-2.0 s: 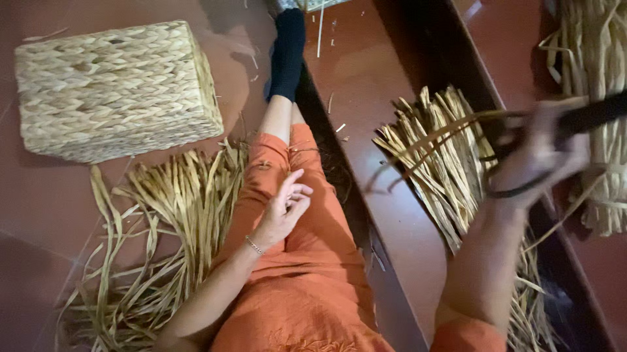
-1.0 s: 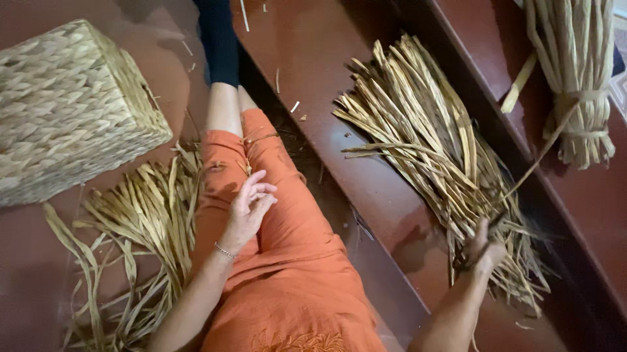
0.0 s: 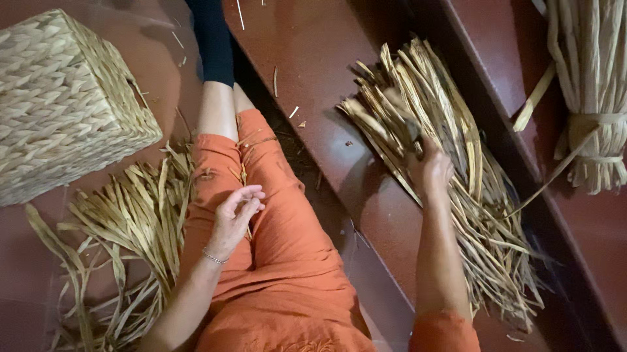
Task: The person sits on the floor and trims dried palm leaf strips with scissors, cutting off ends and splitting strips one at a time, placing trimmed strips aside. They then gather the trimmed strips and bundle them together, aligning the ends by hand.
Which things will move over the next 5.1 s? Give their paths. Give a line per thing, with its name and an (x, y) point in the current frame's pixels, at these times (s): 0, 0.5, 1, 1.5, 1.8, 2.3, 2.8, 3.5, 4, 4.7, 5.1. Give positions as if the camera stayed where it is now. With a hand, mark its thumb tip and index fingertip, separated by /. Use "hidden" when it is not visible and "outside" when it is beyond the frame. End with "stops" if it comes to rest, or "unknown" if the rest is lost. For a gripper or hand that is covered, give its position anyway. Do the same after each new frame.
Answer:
black metal scissors: (416, 142) (422, 145) (419, 151) (374, 173) (348, 180) (307, 208) (288, 222) (298, 216) (317, 203) (400, 201) (450, 222)
dried palm leaf strip: hidden hidden hidden (150, 252) (149, 254) (183, 260) (195, 259) (199, 257) (204, 256) (248, 198) (274, 203)
left hand: (256, 201)/(259, 188) (239, 193)/(243, 182) (167, 211)/(141, 213) (143, 218)/(139, 216) (152, 201)/(158, 198) (258, 190)/(260, 182) (271, 193)/(274, 191) (281, 194)/(282, 195) (286, 196)/(287, 189) (193, 192)/(207, 187) (105, 182)/(107, 171)
right hand: (411, 158)/(420, 140) (406, 143)/(419, 125) (410, 140)/(407, 149) (366, 167)/(360, 163) (344, 181)/(336, 178) (304, 216)/(294, 186) (278, 240)/(285, 191) (290, 225)/(292, 194) (307, 202)/(302, 196) (394, 186)/(392, 208) (457, 205)/(447, 212)

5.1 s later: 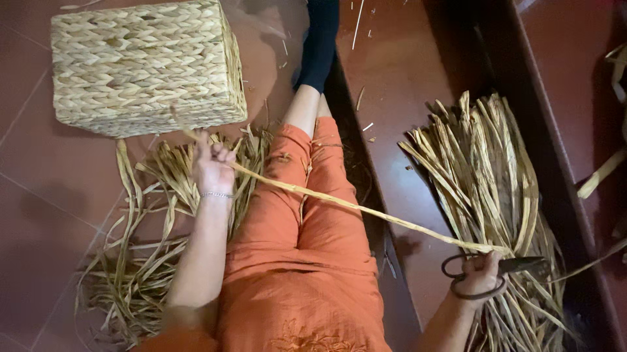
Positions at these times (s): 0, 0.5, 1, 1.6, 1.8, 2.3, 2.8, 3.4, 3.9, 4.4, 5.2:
black metal scissors: (490, 269) (433, 240) (395, 201) (402, 202) (386, 224) (330, 226) (540, 237) (478, 255) (469, 260) (435, 252) (413, 228)
dried palm leaf strip: (328, 198) (288, 219) (293, 221) (291, 223) (292, 223) (314, 229) (539, 208) (498, 242) hidden hidden hidden
pair of dried palm leaf strips: hidden hidden hidden hidden hidden hidden hidden hidden hidden (195, 218) (212, 213)
left hand: (200, 138)/(204, 130) (303, 166)/(304, 158) (311, 188)/(314, 183) (301, 179)/(308, 175) (292, 167)/(299, 160) (244, 152)/(246, 141) (260, 157)/(264, 146) (242, 165)/(238, 156) (217, 192)/(207, 191) (197, 194)/(193, 191) (236, 173)/(237, 166)
right hand: (500, 253)/(488, 257) (430, 224)/(435, 211) (393, 209)/(387, 183) (392, 208)/(387, 203) (365, 223)/(371, 213) (329, 231)/(335, 224) (564, 235)/(535, 220) (519, 266)/(507, 243) (498, 268)/(489, 249) (462, 252)/(442, 236) (406, 213)/(397, 216)

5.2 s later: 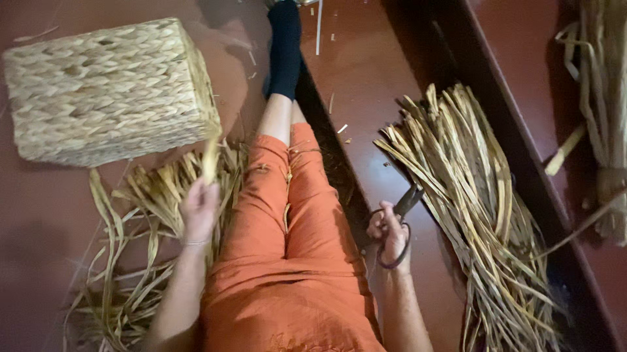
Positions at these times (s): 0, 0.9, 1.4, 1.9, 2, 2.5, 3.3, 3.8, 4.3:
black metal scissors: (398, 219) (351, 198) (330, 213) (341, 226) (340, 230) (350, 237) (358, 242) (369, 229) (371, 235)
pair of dried palm leaf strips: (196, 230) (238, 236) (231, 241) (226, 246) (224, 247) (244, 249) (243, 250) (243, 250) (254, 251)
left hand: (215, 187)/(216, 179) (315, 213)/(313, 190) (307, 186)/(311, 177) (314, 203)/(315, 194) (318, 205)/(321, 198) (335, 215)/(337, 211) (336, 216)/(337, 213) (337, 218)/(337, 218) (343, 226)/(342, 208)
right hand: (389, 205)/(381, 210) (331, 193)/(333, 188) (311, 215)/(310, 211) (335, 225)/(328, 202) (336, 232)/(330, 207) (346, 240)/(340, 222) (352, 239)/(356, 211) (370, 233)/(355, 220) (347, 230)/(350, 223)

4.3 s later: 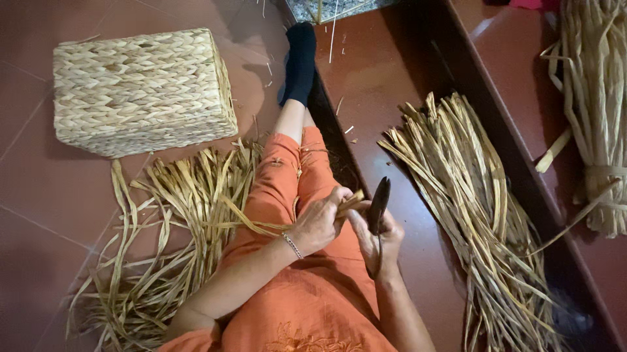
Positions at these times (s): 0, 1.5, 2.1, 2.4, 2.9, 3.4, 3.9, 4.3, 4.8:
black metal scissors: (376, 217) (351, 210) (350, 210) (353, 208) (365, 205) (382, 201) (431, 217) (495, 248) (477, 248)
pair of dried palm leaf strips: (266, 230) (258, 221) (258, 220) (258, 221) (261, 222) (271, 217) (312, 187) (351, 188) (327, 197)
left hand: (350, 211)/(349, 193) (337, 188)/(337, 189) (336, 187)/(338, 188) (338, 189)/(338, 193) (339, 187)/(350, 173) (355, 215)/(351, 192) (277, 169)/(291, 170) (243, 145)/(253, 147) (255, 124)/(267, 118)
right hand: (353, 213)/(357, 207) (346, 208)/(340, 202) (346, 210)/(339, 199) (353, 206)/(340, 204) (352, 200)/(349, 199) (373, 192)/(368, 194) (427, 202)/(423, 205) (498, 229)/(481, 231) (469, 230)/(467, 230)

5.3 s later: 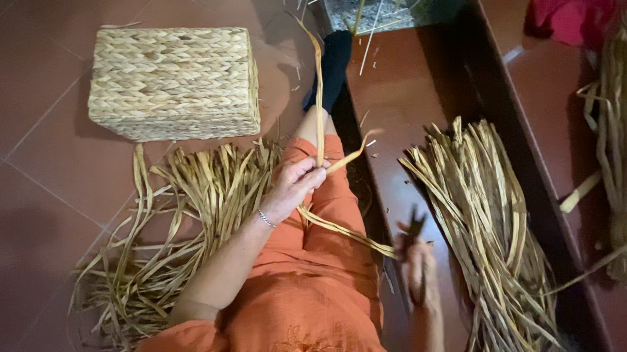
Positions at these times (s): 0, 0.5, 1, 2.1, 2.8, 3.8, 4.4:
black metal scissors: (412, 244) (377, 227) (391, 221) (379, 217) (402, 216) (330, 229) (625, 167)
pair of dried palm leaf strips: (306, 213) (309, 222) (310, 225) (338, 237) (315, 232) (325, 225) (591, 120)
left hand: (324, 173)/(331, 170) (327, 191)/(334, 190) (327, 195)/(333, 196) (345, 209)/(352, 188) (326, 195)/(329, 182) (292, 169)/(299, 164) (295, 179)/(299, 162)
right hand: (415, 241)/(403, 226) (387, 222)/(363, 203) (404, 215)/(375, 211) (367, 211)/(364, 203) (413, 209)/(384, 196) (306, 231)/(319, 208) outside/(615, 131)

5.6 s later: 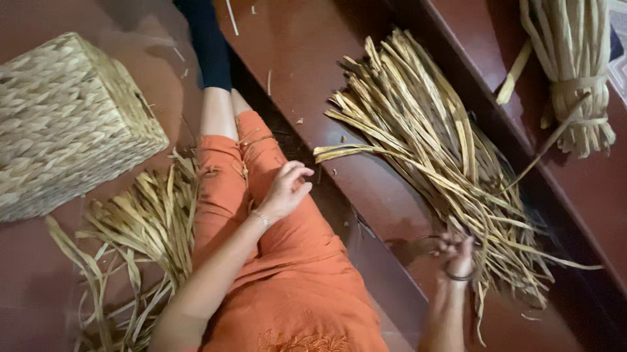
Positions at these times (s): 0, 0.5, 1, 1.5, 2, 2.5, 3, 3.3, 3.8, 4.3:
black metal scissors: (446, 249) (415, 225) (438, 200) (424, 174) (362, 159) (300, 155) (306, 157) (297, 161) (289, 185) (295, 193)
pair of dried palm leaf strips: (453, 194) (443, 182) (449, 164) hidden hidden hidden hidden hidden hidden hidden
pair of dried palm leaf strips: hidden hidden hidden hidden hidden (138, 254) (185, 199) (260, 192) (256, 214) (249, 224)
left hand: (309, 185)/(311, 174) (320, 177)/(322, 163) (335, 133)/(346, 119) (322, 128)/(326, 116) (177, 148)/(177, 141) (163, 187)/(163, 180) (202, 182)/(205, 167) (267, 192)/(269, 173) (258, 176)/(256, 153) (272, 146)/(277, 144)
right hand: (477, 234)/(453, 237) (409, 231)/(418, 217) (428, 205)/(440, 187) (417, 178)/(427, 160) (351, 163)/(354, 150) (289, 157)/(291, 145) (299, 151)/(289, 150) (288, 157)/(279, 148) (270, 191)/(271, 181) (276, 198)/(274, 176)

